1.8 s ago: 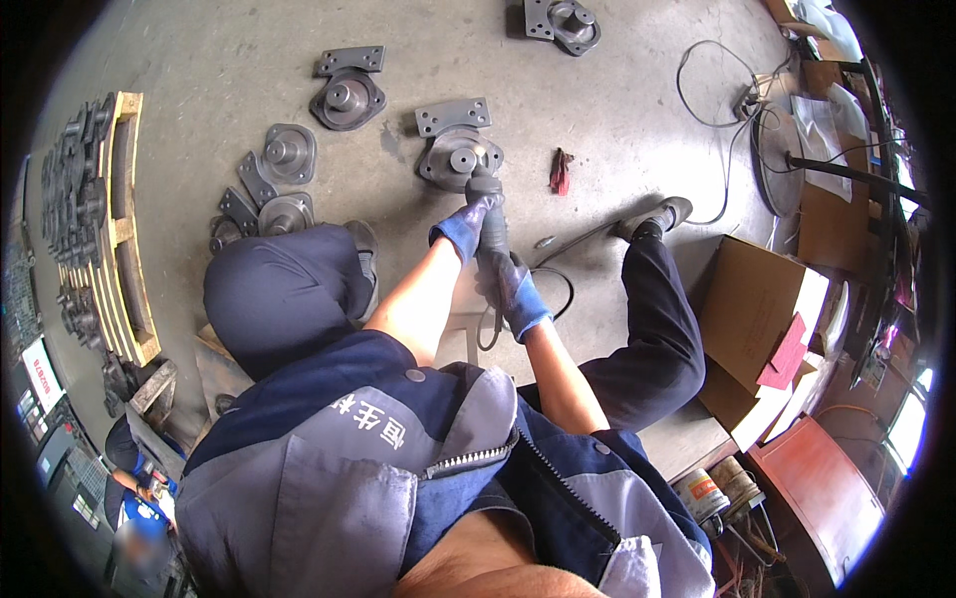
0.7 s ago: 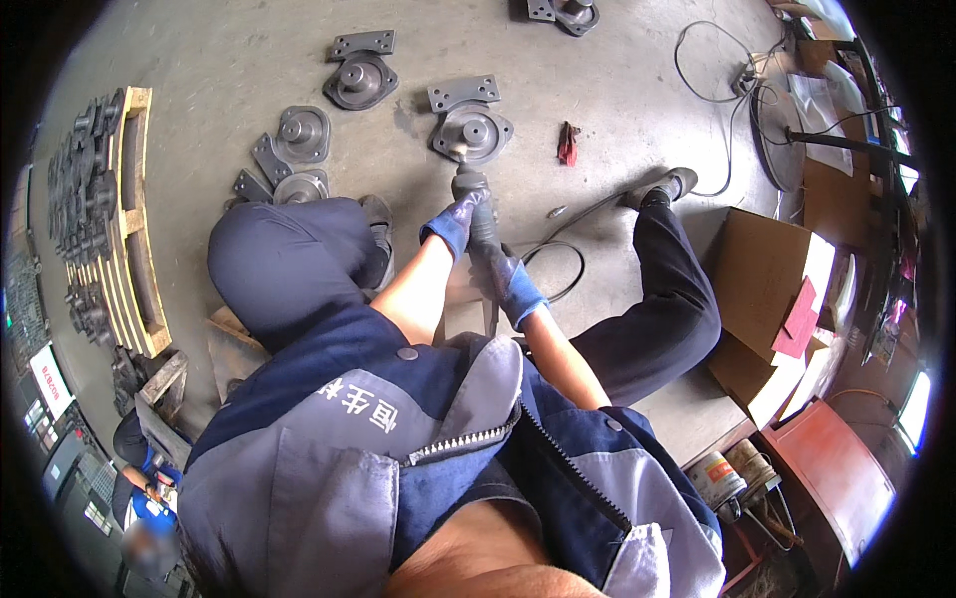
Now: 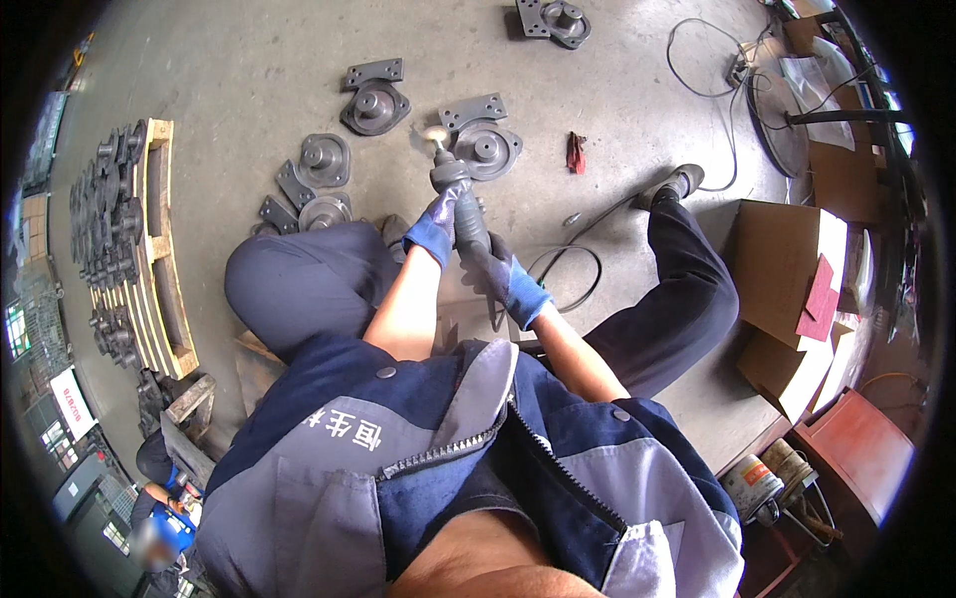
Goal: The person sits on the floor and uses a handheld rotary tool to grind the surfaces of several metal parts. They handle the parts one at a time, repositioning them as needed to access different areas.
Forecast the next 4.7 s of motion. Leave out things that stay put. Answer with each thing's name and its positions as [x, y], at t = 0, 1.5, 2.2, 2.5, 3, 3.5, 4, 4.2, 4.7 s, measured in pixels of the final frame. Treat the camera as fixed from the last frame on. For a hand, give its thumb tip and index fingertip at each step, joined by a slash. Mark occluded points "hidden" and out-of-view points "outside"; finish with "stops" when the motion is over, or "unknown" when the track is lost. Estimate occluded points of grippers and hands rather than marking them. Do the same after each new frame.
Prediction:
gray corded rotary grinder: [468, 218] [465, 204] [454, 218] [451, 217] [461, 218] [499, 221] [491, 218] stops
left hand: [460, 180]/[474, 189] [478, 172]/[482, 184] [452, 189]/[462, 198] [447, 185]/[458, 194] [460, 193]/[471, 199] [495, 193]/[509, 199] stops
right hand: [473, 247]/[472, 245] [450, 228]/[458, 225] [470, 232]/[472, 233] [479, 153]/[507, 146] [486, 157]/[502, 150] [503, 265]/[506, 240] [493, 240]/[491, 236] stops

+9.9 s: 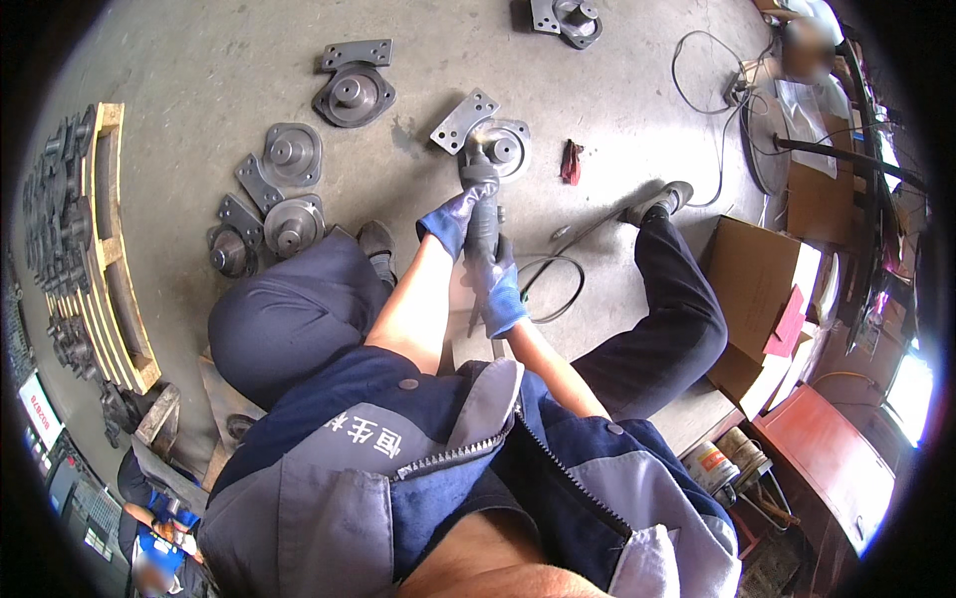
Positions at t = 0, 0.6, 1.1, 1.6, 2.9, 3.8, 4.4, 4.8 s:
gray corded rotary grinder: [482, 220] [482, 219] [486, 216] [485, 218] [486, 215] [481, 232] [453, 223] [437, 222]
left hand: [483, 183]/[494, 192] [481, 186]/[494, 195] [484, 181]/[496, 190] [482, 184]/[493, 193] [484, 176]/[495, 185] [482, 195]/[494, 202] [442, 183]/[457, 184] [432, 189]/[440, 188]
right hand: [481, 239]/[485, 236] [480, 240]/[484, 236] [480, 235]/[488, 228] [481, 242]/[480, 235] [484, 235]/[484, 232] [480, 253]/[486, 244] [462, 266]/[469, 239] [502, 181]/[521, 149]

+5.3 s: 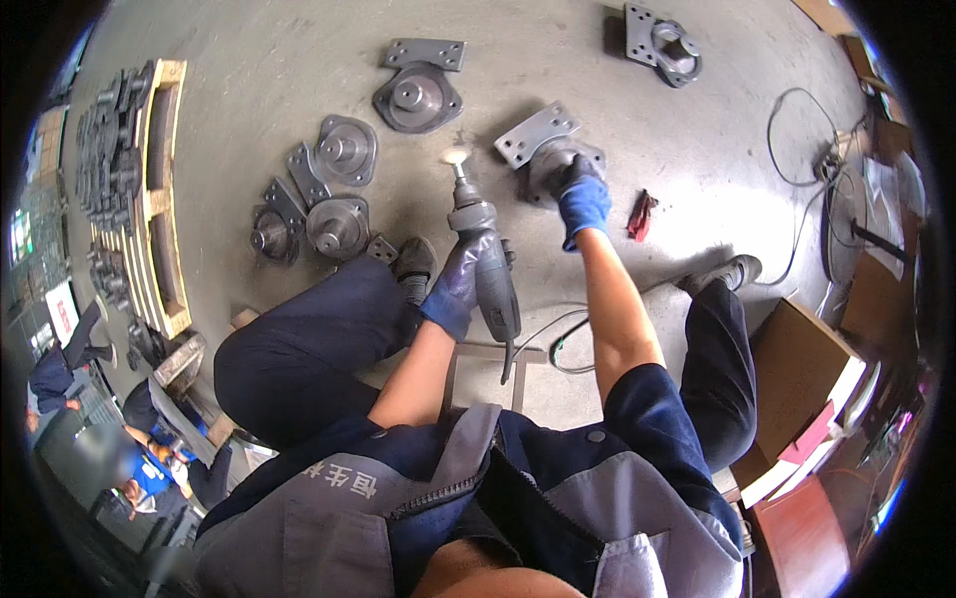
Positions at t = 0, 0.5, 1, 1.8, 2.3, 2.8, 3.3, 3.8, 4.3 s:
gray corded rotary grinder: [487, 262] [478, 250] [474, 248] [541, 285] [545, 309] [522, 287] [514, 278] [515, 279] [497, 270]
metal flange part with perforated plate: [553, 157] [593, 81] [604, 86] stops
dark metal flange part with perforated plate: [418, 87] [418, 87] [431, 87] [542, 159] stops
left hand: [483, 232]/[499, 232] [465, 232]/[480, 224] [462, 231]/[478, 223] [539, 250]/[553, 244] [553, 274]/[562, 280] [529, 247]/[537, 256] [520, 233]/[525, 240] [541, 247]/[528, 257] [521, 228]/[520, 246]
right hand: [562, 175]/[573, 163] [559, 65]/[561, 57] [427, 108]/[414, 94] [559, 339]/[544, 322] [528, 364]/[541, 331] [559, 324]/[525, 313] [513, 319]/[508, 296] [513, 312]/[500, 296] [486, 303]/[480, 286]

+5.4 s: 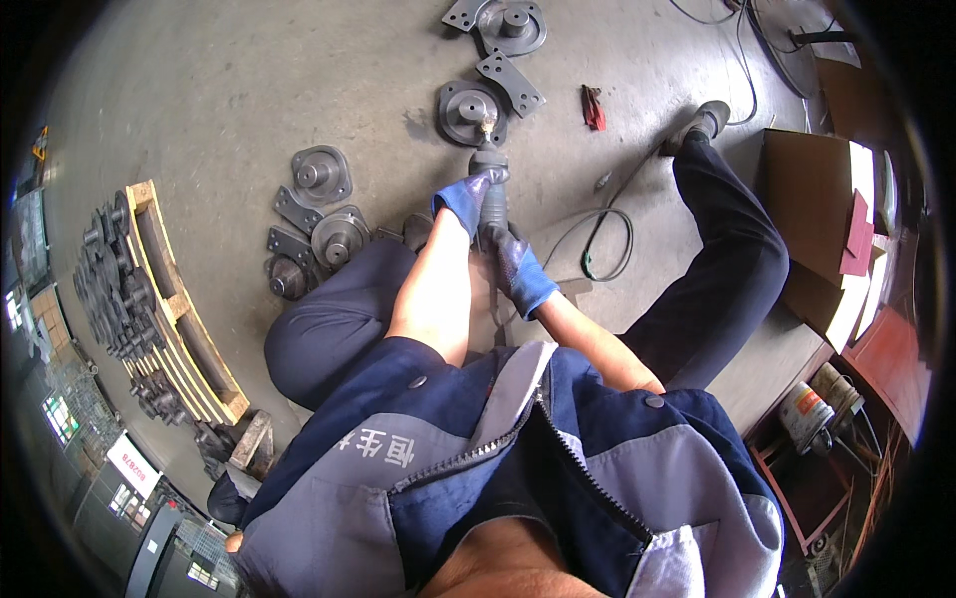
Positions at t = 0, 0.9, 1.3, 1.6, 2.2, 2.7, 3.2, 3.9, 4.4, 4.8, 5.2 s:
gray corded rotary grinder: [491, 205] [500, 201] [508, 194] [513, 188] [522, 170] [527, 172] [531, 193] [517, 199] [499, 189] [493, 182] [499, 198]
left hand: [494, 166]/[506, 185] [500, 156]/[512, 175] [506, 149]/[518, 167] [507, 143]/[521, 161] [510, 131]/[524, 149] [520, 133]/[528, 151] [519, 153]/[533, 165] [507, 165]/[521, 175] [485, 156]/[501, 161] [481, 147]/[494, 153] [488, 161]/[502, 171]
right hand: [479, 242]/[486, 229] [492, 231]/[494, 225] [505, 217]/[504, 221] [513, 213]/[511, 217] [524, 204]/[524, 202] [530, 213]/[528, 204] [536, 221]/[532, 218] [526, 221]/[524, 223] [505, 207]/[503, 211] [489, 218]/[490, 209] [503, 221]/[501, 220]

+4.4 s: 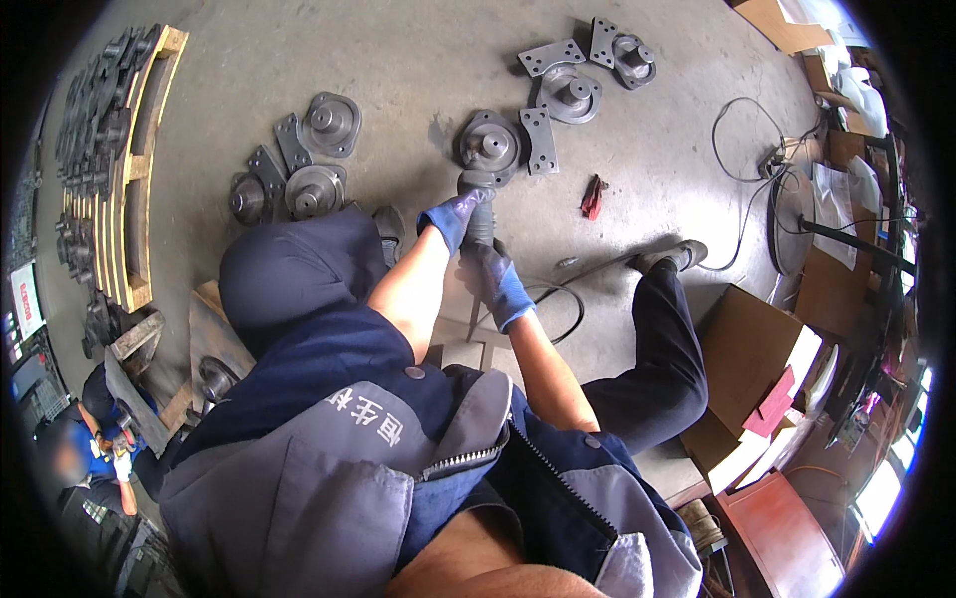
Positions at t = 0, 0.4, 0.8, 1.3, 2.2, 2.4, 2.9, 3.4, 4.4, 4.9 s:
gray corded rotary grinder: [480, 224] [478, 216] [476, 232] [488, 244] [469, 212] [460, 203] [462, 220] [480, 242] [542, 265] [578, 253]
left hand: [484, 189]/[494, 201] [486, 180]/[492, 192] [485, 196]/[490, 210] [493, 212]/[498, 224] [485, 182]/[485, 195] [478, 180]/[479, 192] [478, 188]/[481, 199] [493, 211]/[493, 221] [562, 250]/[565, 252] [539, 163]/[535, 143]
right hand: [478, 242]/[472, 245] [459, 245]/[463, 237] [470, 254]/[467, 251] [486, 264]/[478, 264] [449, 241]/[450, 236] [432, 237]/[439, 226] [436, 251]/[441, 241] [457, 270]/[461, 262] [533, 274]/[526, 264] [555, 266]/[549, 265]

